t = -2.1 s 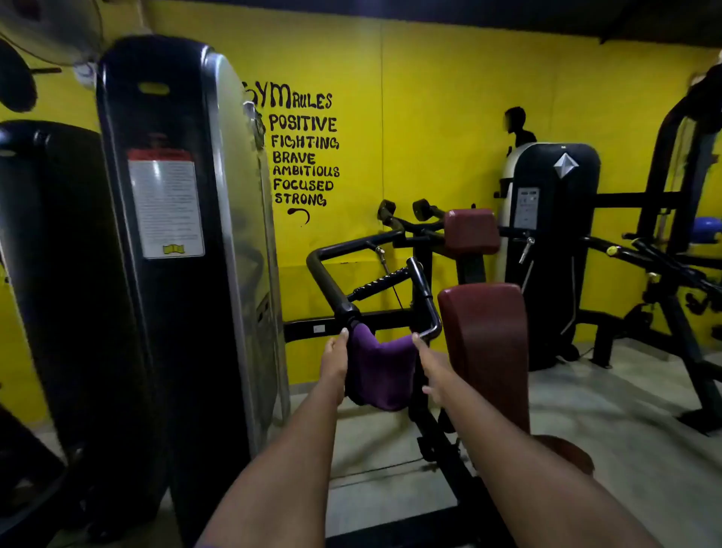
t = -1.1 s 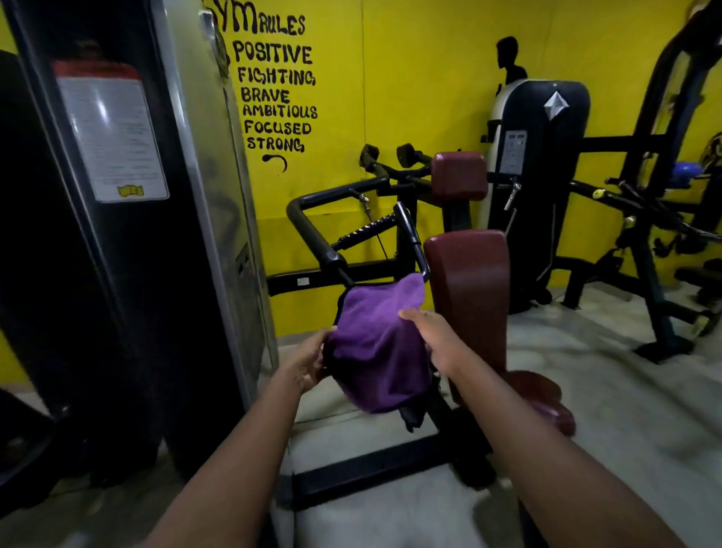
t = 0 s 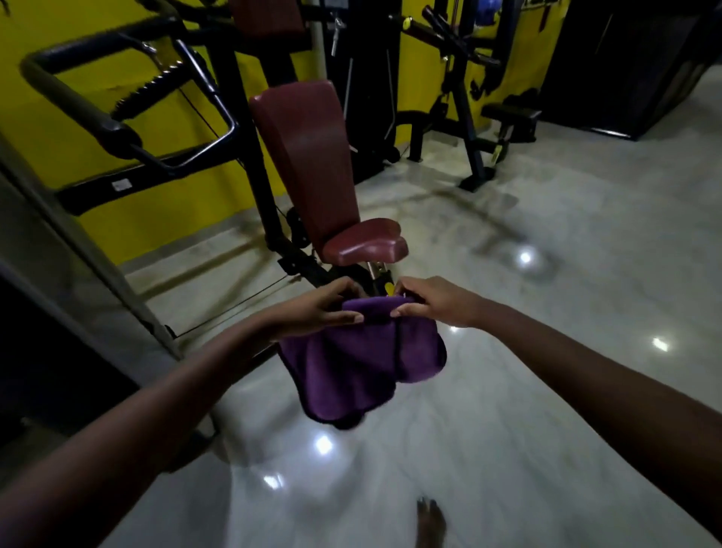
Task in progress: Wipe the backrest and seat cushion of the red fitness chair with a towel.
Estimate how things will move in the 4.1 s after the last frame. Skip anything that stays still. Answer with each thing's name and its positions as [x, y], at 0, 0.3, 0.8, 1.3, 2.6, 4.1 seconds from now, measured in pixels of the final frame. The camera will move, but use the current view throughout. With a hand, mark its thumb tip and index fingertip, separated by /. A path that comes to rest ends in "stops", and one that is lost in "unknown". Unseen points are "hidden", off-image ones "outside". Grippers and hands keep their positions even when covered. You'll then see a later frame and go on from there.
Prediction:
purple towel: [359, 357] [376, 325] [388, 259] [353, 192] [312, 105] [318, 117]
left hand: [364, 311]/[370, 298] [379, 291]/[394, 294] [372, 262]/[359, 230] [354, 191]/[334, 188] [265, 81]/[253, 86] [279, 94]/[258, 83]
right hand: [392, 314]/[398, 304] [413, 308]/[415, 300] [396, 229]/[400, 227] [374, 185]/[362, 179] [306, 90]/[311, 74] [300, 91]/[314, 92]

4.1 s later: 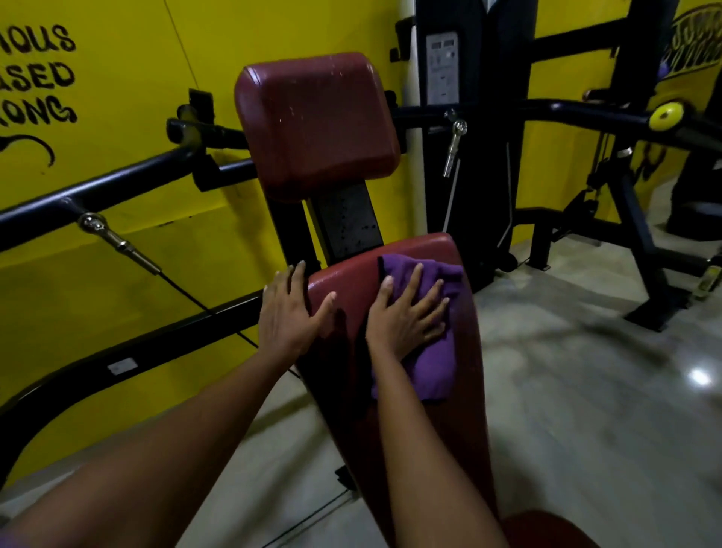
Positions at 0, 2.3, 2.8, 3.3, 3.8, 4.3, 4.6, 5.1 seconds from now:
purple towel: [423, 328] [464, 444] [467, 449] [470, 455] [453, 285] [418, 275] [402, 276] [439, 268]
left hand: [335, 292]/[299, 262] [415, 439]/[435, 403] unknown
right hand: [385, 278]/[414, 269] [461, 422]/[477, 420] unknown

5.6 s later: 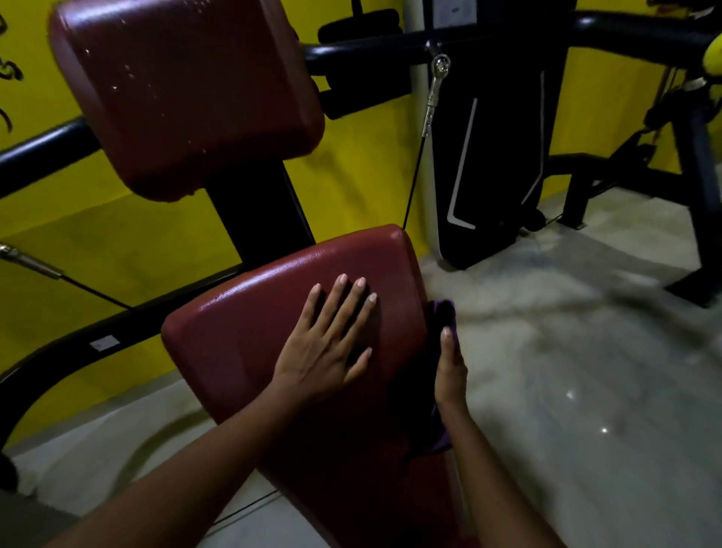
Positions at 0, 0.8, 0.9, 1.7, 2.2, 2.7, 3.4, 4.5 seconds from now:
purple towel: [435, 375] [445, 469] [446, 470] [454, 492] [399, 499] [246, 499] [203, 350] [260, 473]
left hand: [368, 343]/[366, 290] [400, 425]/[419, 388] [399, 425]/[420, 387] [415, 486]/[429, 445] [372, 442]/[368, 413] [218, 429]/[214, 410] [265, 278]/[225, 270] [204, 445]/[251, 433]
right hand: [441, 330]/[440, 328] [448, 417]/[443, 423] [449, 410]/[444, 414] [455, 463]/[459, 464] [393, 460]/[384, 440] [268, 430]/[250, 400] [303, 303]/[284, 265] [265, 405]/[216, 384]

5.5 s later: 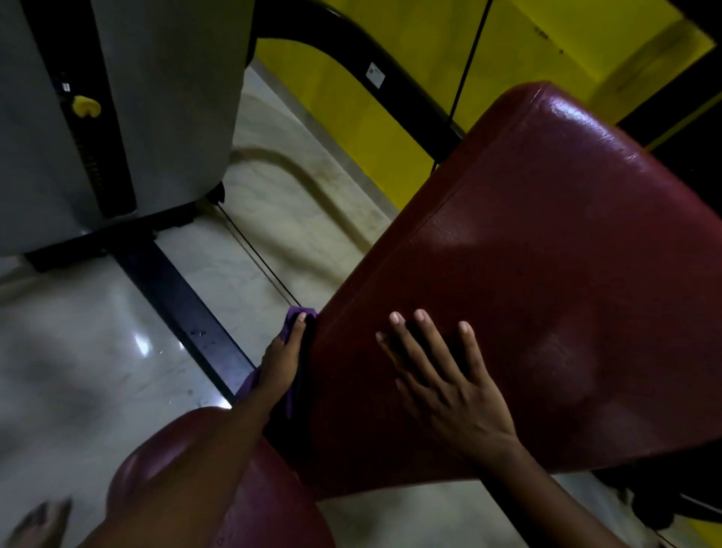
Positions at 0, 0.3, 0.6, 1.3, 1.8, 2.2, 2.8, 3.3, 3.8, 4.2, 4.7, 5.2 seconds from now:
purple towel: [287, 364] [298, 345] [277, 376] [284, 427] [319, 474] [265, 519] outside outside outside outside outside outside
left hand: [305, 309]/[314, 344] [320, 302]/[325, 309] [292, 323]/[304, 351] [322, 313]/[329, 352] [377, 315]/[374, 354] [385, 409]/[411, 382] unknown
right hand: [404, 374]/[388, 328] [402, 373]/[388, 328] [402, 374]/[387, 328] [368, 412]/[373, 365] [402, 401]/[446, 367] [391, 492]/[520, 532] unknown

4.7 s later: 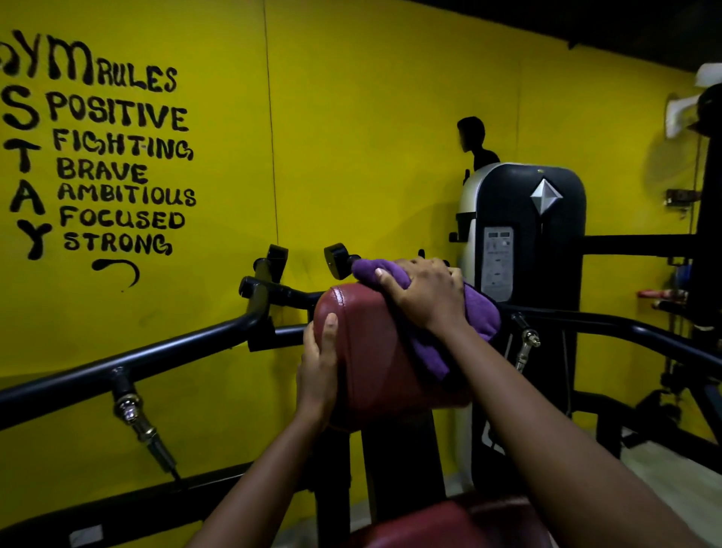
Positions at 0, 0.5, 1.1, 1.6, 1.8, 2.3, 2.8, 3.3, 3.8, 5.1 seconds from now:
purple towel: [434, 314] [452, 363] [443, 396] [414, 412] [400, 415] [361, 458] [374, 361] [374, 336] [413, 357] outside
left hand: [334, 312]/[326, 309] [349, 321]/[329, 310] [352, 331]/[327, 319] [350, 346]/[322, 328] [349, 346]/[324, 327] [309, 365]/[332, 357] [277, 392]/[292, 380] [294, 358]/[314, 350] [313, 330]/[311, 327] [339, 547]/[330, 514]
right hand: [380, 269]/[391, 265] [456, 312]/[473, 314] [464, 355]/[486, 376] [440, 387]/[473, 406] [412, 378]/[452, 403] [356, 430]/[382, 377] [324, 398]/[313, 357] [326, 368]/[315, 324] [373, 338]/[396, 296] outside/[418, 480]

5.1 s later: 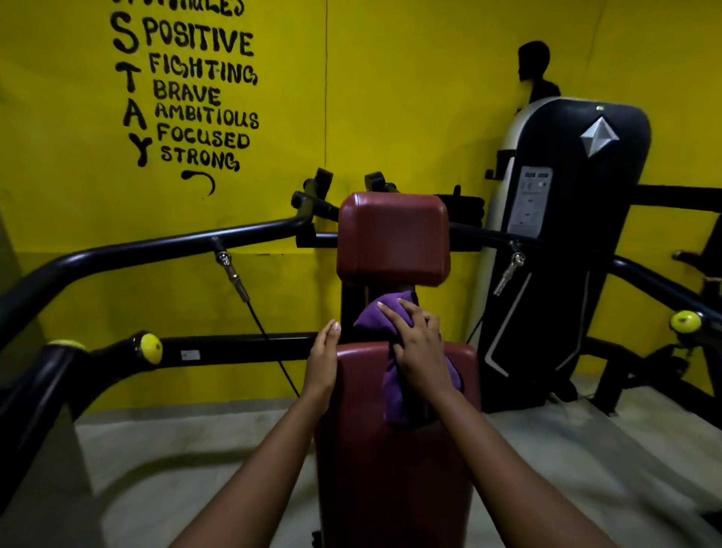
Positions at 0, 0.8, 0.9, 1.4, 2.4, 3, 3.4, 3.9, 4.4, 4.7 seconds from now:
purple towel: [404, 359] outside outside outside outside outside outside outside outside outside
left hand: [337, 328]/[336, 321] outside outside outside outside outside outside outside outside outside
right hand: [397, 344]/[385, 303] outside outside outside outside outside outside outside outside outside

